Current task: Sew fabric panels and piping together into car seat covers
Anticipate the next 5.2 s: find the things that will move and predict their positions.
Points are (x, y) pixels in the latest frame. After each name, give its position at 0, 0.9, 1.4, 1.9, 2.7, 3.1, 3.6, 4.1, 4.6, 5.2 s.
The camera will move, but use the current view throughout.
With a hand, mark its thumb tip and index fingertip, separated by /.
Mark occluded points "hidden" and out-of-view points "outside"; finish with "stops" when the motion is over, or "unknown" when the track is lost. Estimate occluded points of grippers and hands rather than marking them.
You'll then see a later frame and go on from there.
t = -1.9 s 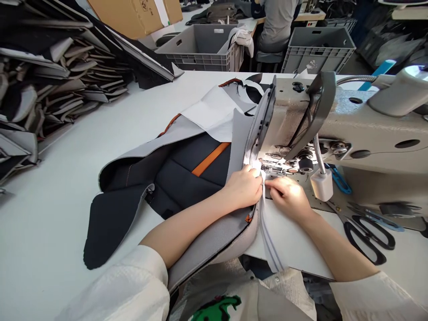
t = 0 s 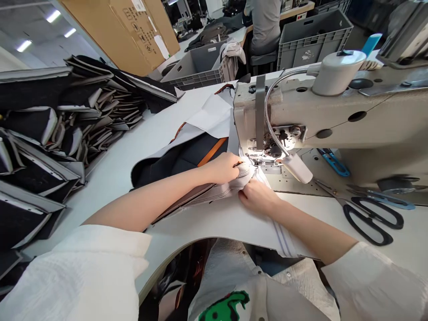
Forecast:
black and grey car seat cover with orange stripe: (194, 156) (190, 166) (191, 166) (194, 165) (191, 175) (192, 175) (190, 176) (191, 172) (191, 170) (191, 165)
white zipper tape: (281, 230) (273, 218) (269, 217) (269, 218) (263, 225) (268, 221) stops
left hand: (235, 172)/(235, 176) (247, 196)/(255, 180) (247, 195)/(254, 179) (249, 185)/(254, 172) (240, 219)/(254, 198) (255, 214)/(254, 182) (254, 210)/(254, 185) (255, 196)/(253, 175) (256, 187)/(253, 173) (253, 188)/(254, 173)
right hand: (241, 191)/(242, 192) (269, 174)/(265, 171) (261, 179)/(254, 174) (265, 178)/(257, 169) (247, 178)/(246, 181) (263, 193)/(275, 199) (263, 180)/(259, 175) (263, 179)/(256, 173) (259, 179)/(253, 170) (263, 177)/(255, 171)

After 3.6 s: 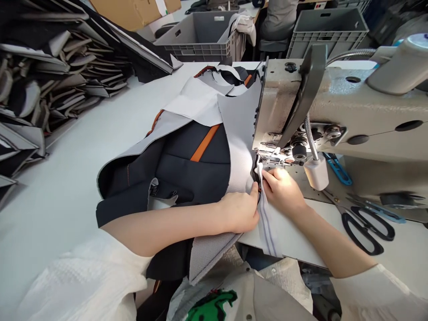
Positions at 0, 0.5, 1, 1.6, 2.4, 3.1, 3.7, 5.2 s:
black and grey car seat cover with orange stripe: (186, 165) (187, 160) (187, 157) (187, 152) (188, 162) (191, 151) (195, 145) (197, 138)
left hand: (255, 210)/(256, 183) (257, 195)/(255, 172) (259, 186)/(256, 170) (255, 186)/(256, 170) (252, 211)/(259, 195) (251, 193)/(255, 177) (240, 206)/(255, 183) (249, 189)/(254, 174)
right hand: (266, 179)/(262, 172) (266, 177)/(259, 170) (262, 177)/(256, 166) (266, 175)/(258, 167) (271, 178)/(265, 169) (263, 180)/(257, 172) (261, 180)/(272, 191) (265, 175)/(263, 169)

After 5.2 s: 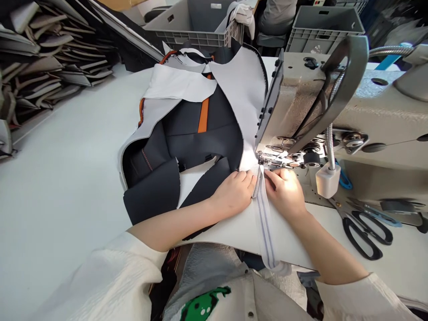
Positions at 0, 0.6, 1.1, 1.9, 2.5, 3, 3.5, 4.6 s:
black and grey car seat cover with orange stripe: (194, 138) (194, 132) (185, 134) (183, 137) (187, 150) (190, 148) (189, 147) (197, 132)
white zipper tape: (264, 225) (263, 216) (266, 220) (262, 226) (255, 228) (258, 229) (257, 228) (261, 219)
left hand: (250, 193)/(255, 177) (252, 173)/(254, 165) (250, 174)/(251, 177) (246, 182)/(247, 185) (246, 185)/(255, 172) (250, 177)/(255, 168) (251, 177)/(252, 171) (251, 156)/(253, 152)
right hand: (266, 179)/(264, 172) (267, 183)/(258, 171) (268, 185)/(256, 171) (268, 185)/(258, 178) (264, 183)/(260, 174) (264, 183)/(257, 174) (263, 187)/(256, 178) (266, 187)/(256, 172)

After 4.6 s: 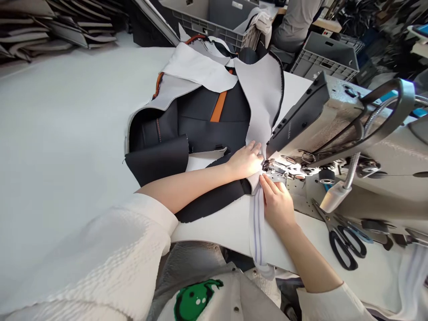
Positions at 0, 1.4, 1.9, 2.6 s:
black and grey car seat cover with orange stripe: (207, 127) (206, 125) (191, 125) (180, 144)
white zipper tape: (257, 223) (256, 219) (288, 239) (267, 231)
black-handled scissors: (342, 239) (342, 239) (351, 231) (297, 228)
left hand: (257, 161)/(258, 157) (236, 177)/(232, 158) (253, 221)/(264, 200) (261, 194)/(258, 195)
right hand: (268, 193)/(260, 177) (263, 196)/(262, 191) (352, 253)/(343, 233) (293, 234)/(291, 212)

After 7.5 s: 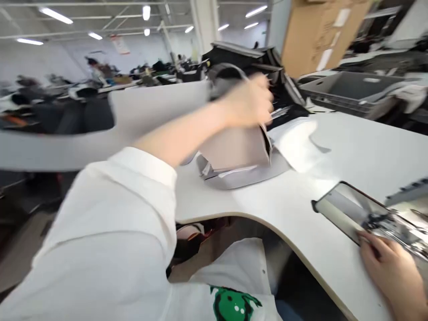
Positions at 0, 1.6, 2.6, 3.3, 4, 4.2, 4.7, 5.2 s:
black and grey car seat cover with orange stripe: (231, 138) (246, 160) (251, 177) (257, 168) (256, 170) (257, 171) (257, 162) (257, 165)
right hand: (363, 242)/(357, 236) (313, 204)/(299, 186) (261, 232)/(253, 220) (297, 214)/(290, 201) (299, 217)/(293, 194) (298, 215)/(292, 194) (294, 215)/(290, 194) (295, 216)/(291, 207)

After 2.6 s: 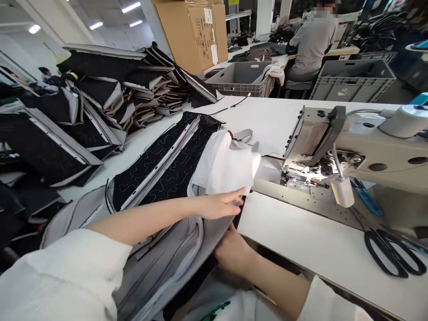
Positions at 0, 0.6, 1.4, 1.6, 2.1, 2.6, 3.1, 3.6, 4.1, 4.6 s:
black and grey car seat cover with orange stripe: (177, 205) (185, 188) (184, 191) (186, 191) (187, 179) (186, 183) (194, 183) (203, 184) (206, 186) (211, 186)
left hand: (239, 206)/(246, 187) (246, 190)/(250, 159) (172, 158)/(174, 156) (218, 145)/(222, 138) (247, 149)/(246, 147) (257, 160)/(258, 149) (267, 180)/(274, 170) (281, 174)/(284, 177) (281, 185)/(286, 185) (282, 182)/(287, 180)
right hand: (215, 255)/(205, 245) (241, 210)/(233, 199) (244, 211)/(231, 193) (243, 210)/(231, 193) (239, 212)/(230, 193) (240, 213)/(235, 205) (246, 233)/(240, 218) (258, 231)/(252, 220) (257, 244)/(251, 237) (258, 241)/(256, 236)

